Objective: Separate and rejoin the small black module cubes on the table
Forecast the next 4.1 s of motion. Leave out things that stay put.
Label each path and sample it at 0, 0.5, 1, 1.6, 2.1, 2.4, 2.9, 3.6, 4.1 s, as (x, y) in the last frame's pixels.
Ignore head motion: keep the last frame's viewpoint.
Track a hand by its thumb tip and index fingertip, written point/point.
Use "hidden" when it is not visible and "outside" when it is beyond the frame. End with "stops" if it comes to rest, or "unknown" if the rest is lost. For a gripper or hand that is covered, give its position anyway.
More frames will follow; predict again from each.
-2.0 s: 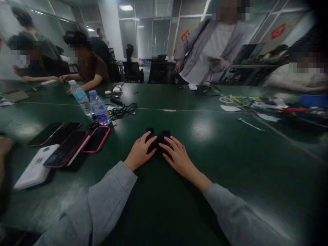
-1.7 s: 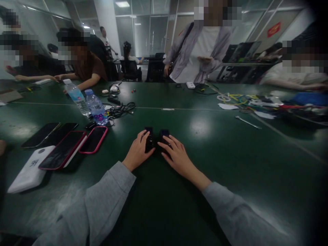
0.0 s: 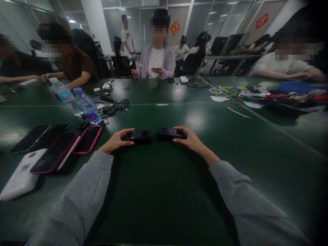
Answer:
black plastic module case: (137, 137) (138, 136) (139, 136) (140, 135) (140, 133) (135, 129) (139, 131) (126, 123) (135, 130)
black plastic module case: (171, 134) (169, 135) (170, 135) (169, 135) (169, 132) (178, 128) stops
left hand: (132, 143)/(134, 129) (133, 143)/(135, 130) (134, 143)/(135, 132) (135, 143)/(136, 131) (138, 140)/(135, 129) (135, 135)/(131, 125) (140, 140)/(137, 125) (129, 130)/(123, 119) (137, 137)/(134, 127)
right hand: (175, 140)/(175, 129) (173, 142)/(173, 130) (173, 142)/(172, 130) (173, 142)/(172, 130) (172, 139)/(175, 129) (179, 133)/(184, 124) stops

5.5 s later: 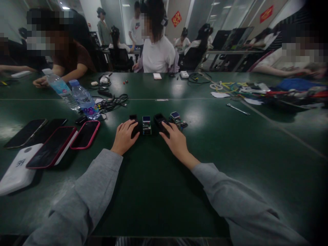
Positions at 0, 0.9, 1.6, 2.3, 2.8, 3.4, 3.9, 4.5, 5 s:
left hand: (138, 133)/(138, 123) (138, 134)/(138, 123) (140, 135)/(140, 123) (141, 135)/(142, 121) (141, 136)/(148, 127) (141, 136)/(148, 128) (136, 132)/(139, 123) stops
right hand: (162, 132)/(162, 121) (161, 132)/(162, 123) (155, 141)/(149, 132) (153, 142)/(149, 132) (161, 134)/(160, 125) (164, 132)/(159, 123) (166, 132)/(161, 127) (164, 133)/(159, 125) (163, 133)/(159, 125)

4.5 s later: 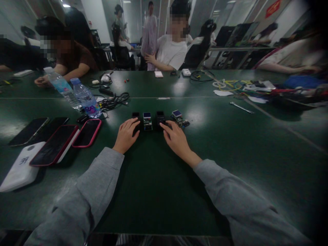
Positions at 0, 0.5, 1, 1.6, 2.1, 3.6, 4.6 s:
left hand: (138, 131)/(140, 122) (138, 131)/(140, 122) (139, 132)/(140, 121) (139, 132)/(139, 120) (141, 134)/(147, 126) (139, 133)/(141, 122) (137, 129)/(128, 138)
right hand: (166, 132)/(161, 123) (165, 132)/(161, 123) (165, 131)/(161, 123) (166, 132)/(162, 125) (164, 133)/(159, 125) (180, 125)/(180, 116) (174, 128)/(176, 121)

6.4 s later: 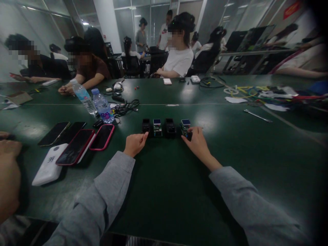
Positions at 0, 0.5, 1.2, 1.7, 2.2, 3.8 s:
right hand: (183, 135)/(187, 130) (182, 136)/(186, 129) (182, 136)/(185, 129) (183, 134)/(188, 128) (184, 134)/(188, 129) (233, 156)/(238, 141)

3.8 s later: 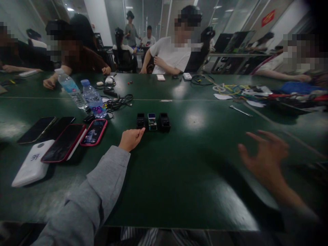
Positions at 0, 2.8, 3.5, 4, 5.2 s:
black plastic module case: (165, 122) hidden (173, 119) stops
green circuit board with small screen: (152, 122) (152, 122) (153, 122) (157, 124) (223, 158)
left hand: (145, 130)/(138, 139) (146, 131)/(138, 140) (143, 127)/(141, 128) (145, 129)/(146, 126) (148, 134)/(151, 130)

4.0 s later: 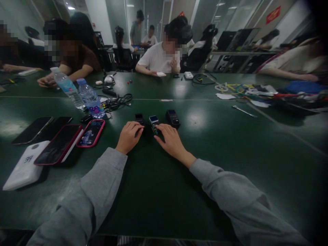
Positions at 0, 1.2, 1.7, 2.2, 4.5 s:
black plastic module case: (140, 122) (143, 126) (147, 130) (149, 133) (232, 161)
green circuit board with small screen: (155, 125) (224, 161) (259, 168) outside hidden
left hand: (142, 130)/(143, 127) (146, 135)/(149, 132) (150, 140)/(154, 138) (148, 137)/(152, 133) (145, 134)/(147, 132)
right hand: (155, 136)/(155, 128) (228, 170)/(228, 154) unknown

